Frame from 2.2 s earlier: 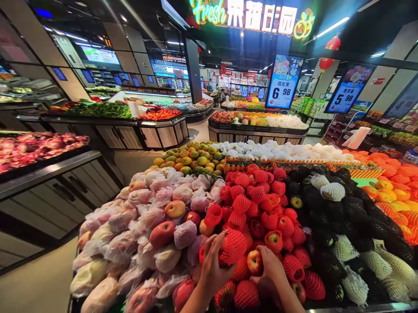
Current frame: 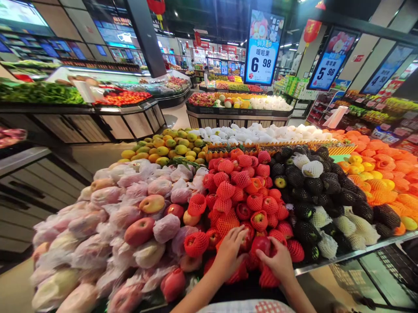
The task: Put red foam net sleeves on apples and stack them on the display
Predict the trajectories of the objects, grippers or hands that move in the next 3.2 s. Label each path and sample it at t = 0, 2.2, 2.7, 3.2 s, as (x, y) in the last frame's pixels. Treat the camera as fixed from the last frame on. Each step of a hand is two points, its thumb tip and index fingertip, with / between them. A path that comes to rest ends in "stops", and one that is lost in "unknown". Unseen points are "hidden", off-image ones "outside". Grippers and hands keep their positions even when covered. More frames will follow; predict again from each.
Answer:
red foam net sleeve: (196, 243) (230, 268) (233, 261) (237, 254)
red-yellow apple: (261, 247) (241, 241) (241, 241) hidden
left hand: (241, 255)/(249, 232) (232, 288)/(226, 251) (204, 270)/(219, 244) (229, 283)/(238, 244)

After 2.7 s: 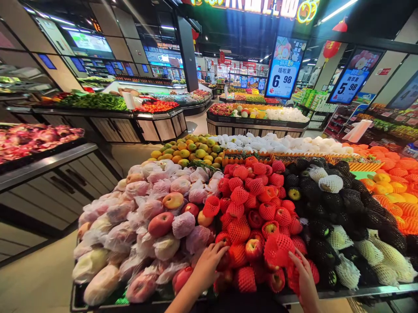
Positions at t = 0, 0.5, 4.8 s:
left hand: (215, 272)/(230, 248) (240, 289)/(251, 250) unknown

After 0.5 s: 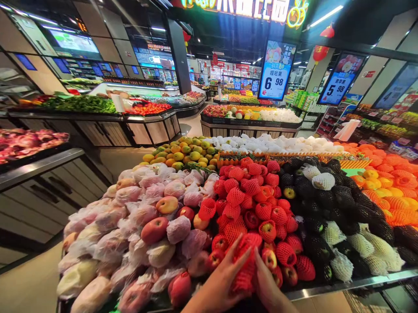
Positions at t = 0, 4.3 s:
right hand: (256, 252)/(236, 249) (272, 243)/(270, 224)

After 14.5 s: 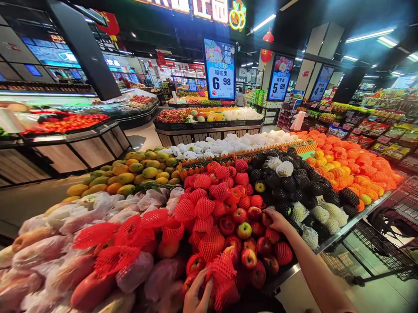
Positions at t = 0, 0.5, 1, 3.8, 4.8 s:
bunch of red foam nets: (222, 276) hidden hidden (212, 292) (216, 291)
red apple: (268, 217) (255, 211) stops
right hand: (270, 226)/(261, 211) (253, 217)/(259, 208) (260, 220)/(256, 206) (275, 235)/(266, 222) (266, 251)/(263, 241)

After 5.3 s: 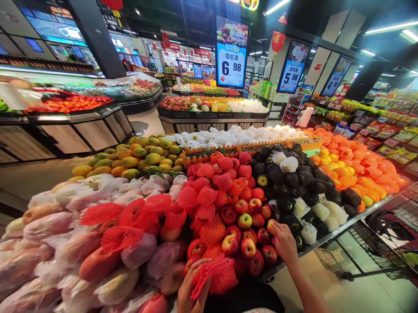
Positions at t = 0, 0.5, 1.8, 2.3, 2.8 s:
bunch of red foam nets: (216, 276) (213, 277) (215, 278) (212, 284) (161, 221)
left hand: (208, 275)/(210, 268) (203, 279)/(205, 269) (206, 281)/(211, 272) (202, 286)/(206, 278) (161, 221)/(148, 214)
right hand: (278, 234)/(269, 224) (275, 229)/(270, 211) (272, 224)/(264, 221) (277, 245)/(273, 246) (283, 259)/(269, 247)

